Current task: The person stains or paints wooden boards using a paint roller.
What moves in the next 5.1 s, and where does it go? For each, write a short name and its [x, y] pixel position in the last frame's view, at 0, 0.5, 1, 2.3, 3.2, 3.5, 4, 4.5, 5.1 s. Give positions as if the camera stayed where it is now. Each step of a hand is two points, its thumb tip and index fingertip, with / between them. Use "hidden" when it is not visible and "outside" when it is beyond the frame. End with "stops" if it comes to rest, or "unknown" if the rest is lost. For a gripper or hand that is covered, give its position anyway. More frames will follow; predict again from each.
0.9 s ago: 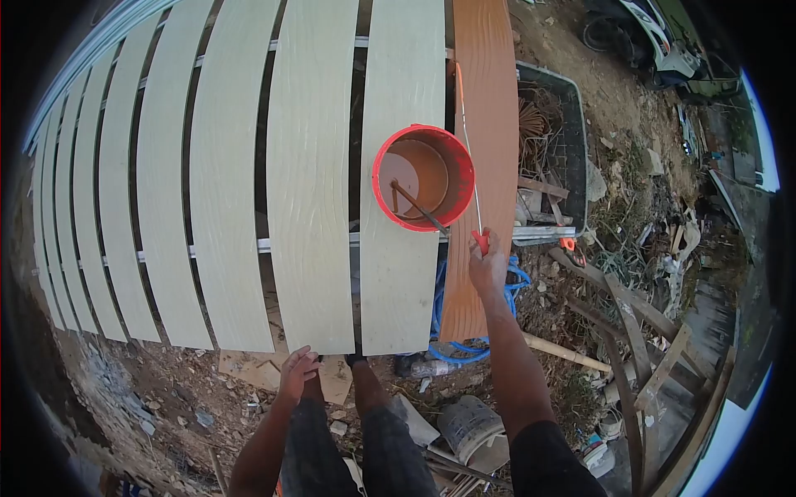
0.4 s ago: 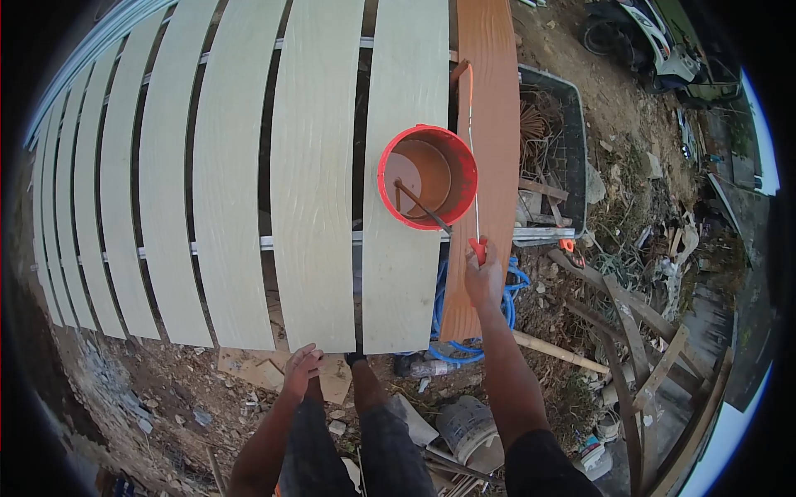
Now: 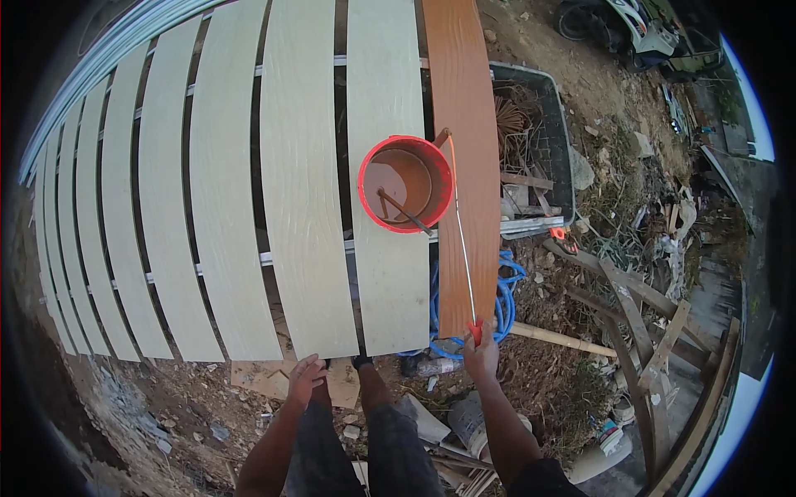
long-handled paint roller with red grip: [461, 236] [449, 203] [446, 263] [442, 276] [454, 327] [446, 307] [433, 309] [432, 334] [430, 355]
red-rimmed paint bucket: [405, 184] [405, 184] [402, 183] [387, 189] stops
left hand: [316, 362]/[316, 357] [330, 311]/[326, 297] [372, 199]/[358, 199] [349, 224]/[343, 229] [323, 355]/[319, 361] [348, 362]/[341, 364] [354, 386]/[345, 384] stops
right hand: [470, 334]/[481, 318] [456, 291]/[466, 278] [448, 357]/[463, 342] [442, 362]/[454, 348] [448, 419]/[462, 407] [445, 396]/[458, 383] [427, 392]/[439, 379] [428, 412]/[440, 401] [425, 429]/[435, 419]

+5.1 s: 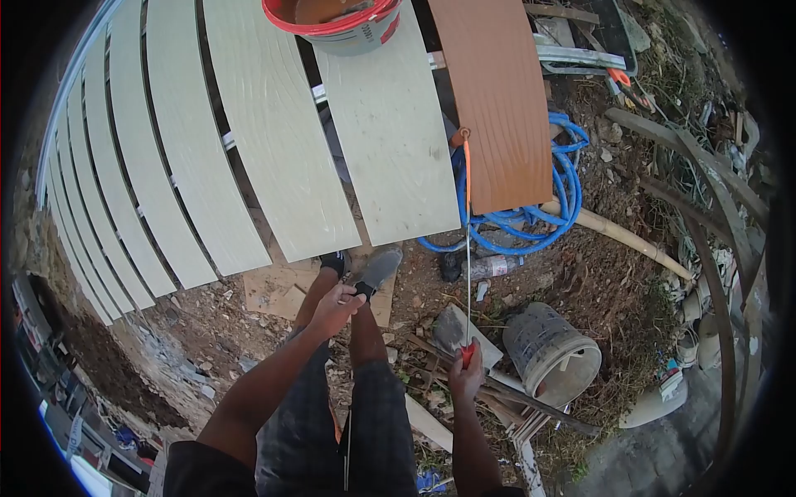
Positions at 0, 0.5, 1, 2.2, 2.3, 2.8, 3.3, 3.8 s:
long-handled paint roller with red grip: [468, 246] [470, 220] [477, 218] [510, 192] [506, 183] [522, 139] [555, 162] [480, 207]
left hand: [363, 298]/[354, 293] [361, 293]/[354, 290] [354, 295]/[347, 290] [304, 264]/[303, 262] [305, 260]/[305, 259] [288, 254]/[294, 253] [286, 261]/[292, 261] [327, 269]/[320, 265]
right hand: [461, 356]/[476, 340] [463, 340]/[479, 325] [477, 344]/[494, 325] [552, 363]/[571, 345] [545, 351]/[568, 333] [630, 314]/[649, 305] [662, 338]/[665, 325] [498, 363]/[512, 346]

